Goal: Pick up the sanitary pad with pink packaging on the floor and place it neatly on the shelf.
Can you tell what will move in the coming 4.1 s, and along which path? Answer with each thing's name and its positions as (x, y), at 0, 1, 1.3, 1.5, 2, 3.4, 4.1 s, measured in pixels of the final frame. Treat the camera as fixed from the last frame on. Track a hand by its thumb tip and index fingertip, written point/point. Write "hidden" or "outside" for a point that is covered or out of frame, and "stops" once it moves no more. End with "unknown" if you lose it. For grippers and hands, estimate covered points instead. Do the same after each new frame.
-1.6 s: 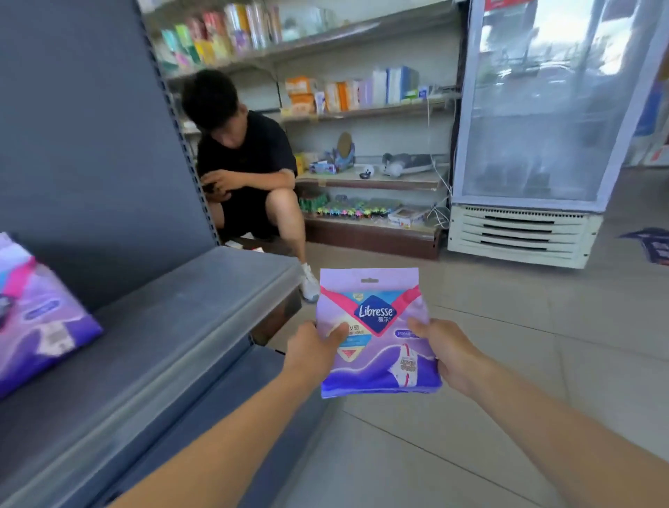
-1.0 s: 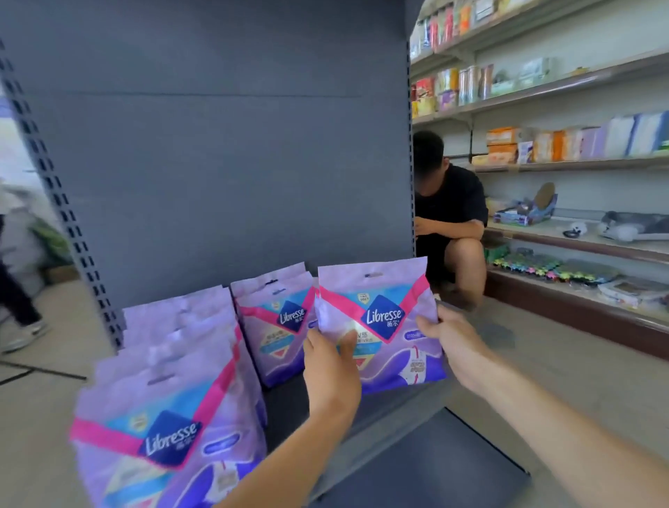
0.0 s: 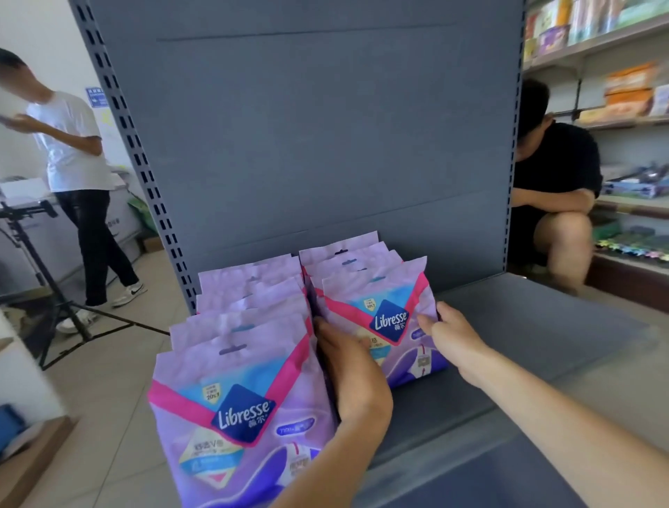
purple-pink sanitary pad pack: (383, 325) hidden hidden hidden hidden (368, 278) (368, 278)
purple-pink sanitary pad pack: hidden outside outside outside outside outside (391, 354)
left hand: (350, 334)/(321, 322) outside outside outside outside outside/(637, 450) (367, 393)/(344, 373)

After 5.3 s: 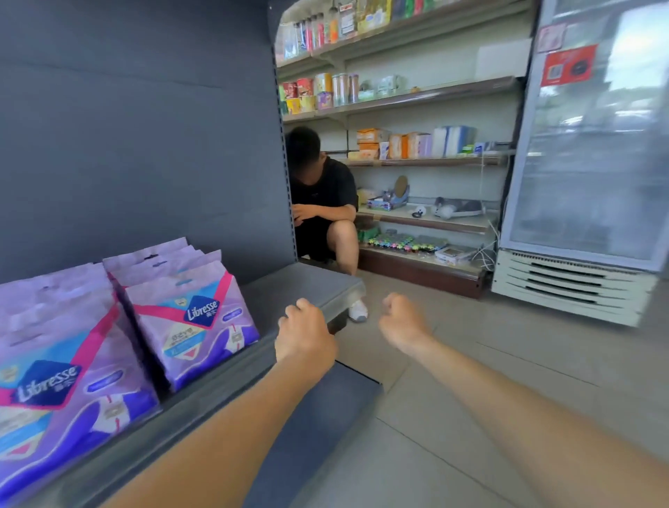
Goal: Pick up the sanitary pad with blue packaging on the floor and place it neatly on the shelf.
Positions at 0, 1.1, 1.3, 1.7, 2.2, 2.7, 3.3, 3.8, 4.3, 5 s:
pair of blue sanitary pad packs: outside outside outside outside outside outside (492, 321) (361, 271) (295, 264) (235, 268)
left hand: (320, 337)/(307, 316) outside/(664, 499) outside outside outside outside (469, 318)/(450, 317) (340, 273)/(335, 277) (280, 274)/(271, 269) (228, 280)/(208, 280)
right hand: (387, 316)/(384, 308) outside outside outside outside outside (517, 321)/(517, 314) (380, 270)/(381, 261) (308, 260)/(302, 248) (248, 272)/(249, 259)

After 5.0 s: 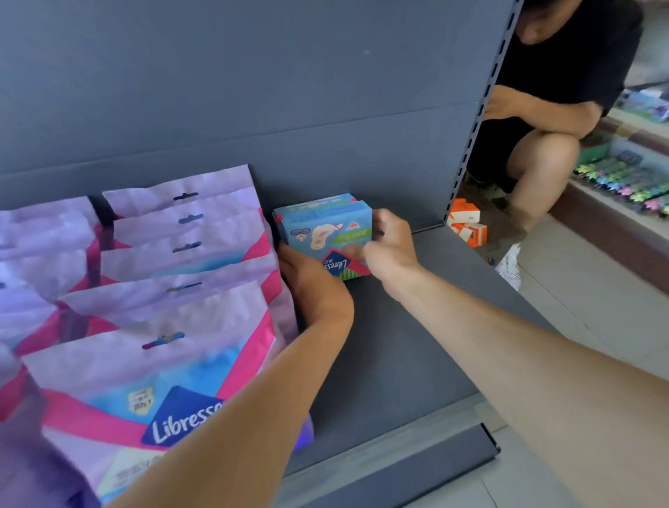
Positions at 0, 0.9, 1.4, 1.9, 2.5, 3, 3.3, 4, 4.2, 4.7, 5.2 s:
pair of blue sanitary pad packs: outside outside outside outside outside outside outside (362, 291) (351, 284) (341, 268) (342, 270)
left hand: (307, 258)/(277, 247) (448, 346)/(447, 331) outside outside outside outside outside (337, 327)/(306, 292) (325, 310)/(292, 272) (314, 304)/(287, 284) (322, 286)/(280, 250)
right hand: (345, 251)/(354, 224) (494, 330)/(488, 313) outside outside outside outside outside (379, 305)/(392, 264) (365, 295)/(377, 256) (348, 284)/(359, 247) (386, 283)/(407, 238)

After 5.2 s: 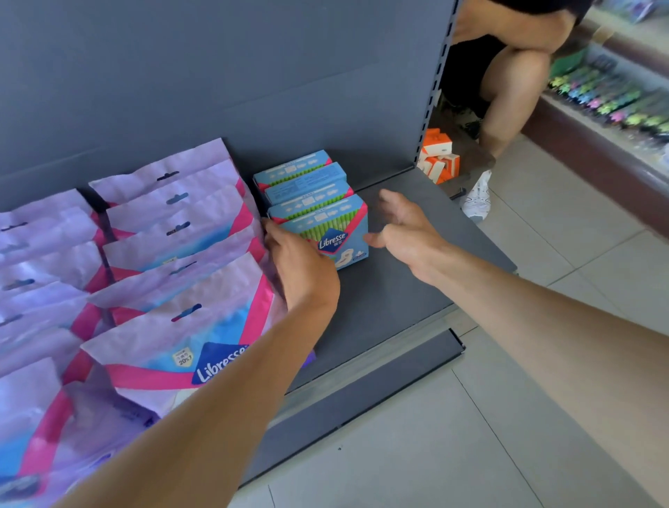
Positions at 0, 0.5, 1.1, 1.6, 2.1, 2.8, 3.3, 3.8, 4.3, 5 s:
pair of blue sanitary pad packs: outside outside outside outside outside outside outside outside (544, 362) (341, 275)
left hand: (308, 245)/(267, 217) (514, 349)/(499, 348) outside outside outside outside outside outside (494, 352)/(470, 341) (334, 301)/(294, 272)
right hand: (363, 235)/(379, 191) (527, 355)/(512, 326) outside outside outside outside outside outside (548, 347)/(554, 333) (359, 288)/(366, 246)

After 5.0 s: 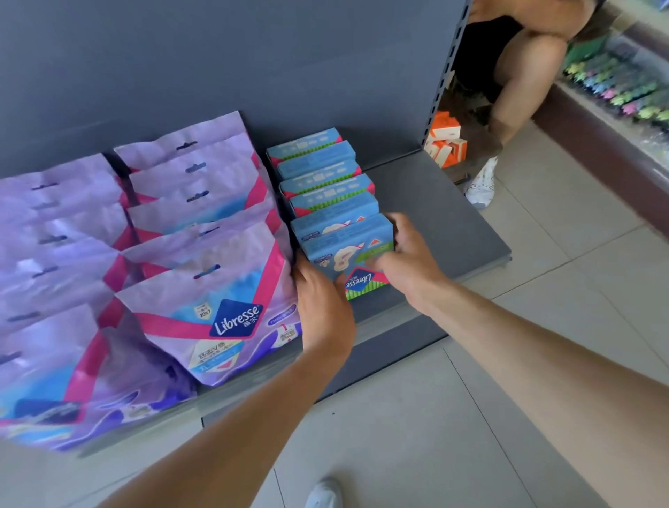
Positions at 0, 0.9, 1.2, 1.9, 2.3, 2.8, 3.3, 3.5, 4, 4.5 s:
pair of blue sanitary pad packs: (347, 247) (347, 236) (358, 237) (338, 228) stops
left hand: (338, 272)/(303, 243) (335, 266)/(289, 219) (340, 270)/(307, 202) (574, 419)/(561, 393) outside outside outside outside outside outside
right hand: (362, 260)/(371, 222) (360, 260)/(367, 213) (364, 275)/(384, 223) (665, 465)/(647, 407) outside outside outside outside outside outside

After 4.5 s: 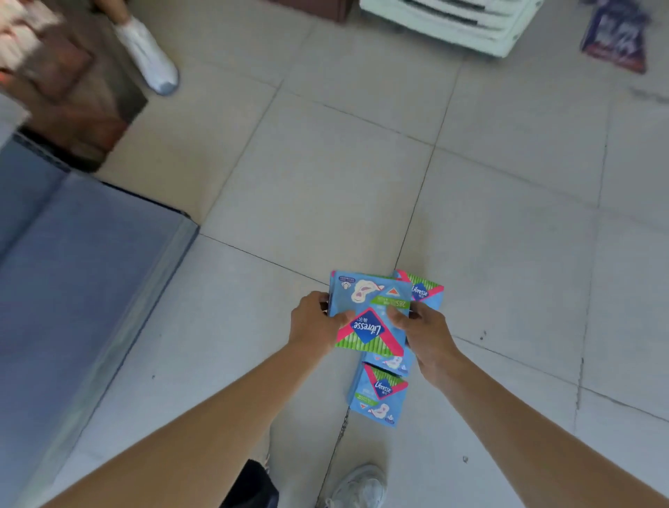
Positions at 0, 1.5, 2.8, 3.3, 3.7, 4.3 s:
pair of blue sanitary pad packs: (369, 313) outside outside stops
left hand: (353, 308)/(335, 299) outside outside (333, 195)/(311, 212) (400, 266)/(383, 292) (411, 292)/(384, 285)
right hand: (384, 309)/(384, 308) outside (42, 153)/(32, 92) (408, 198)/(423, 204) (490, 310)/(489, 333) (436, 295)/(442, 307)

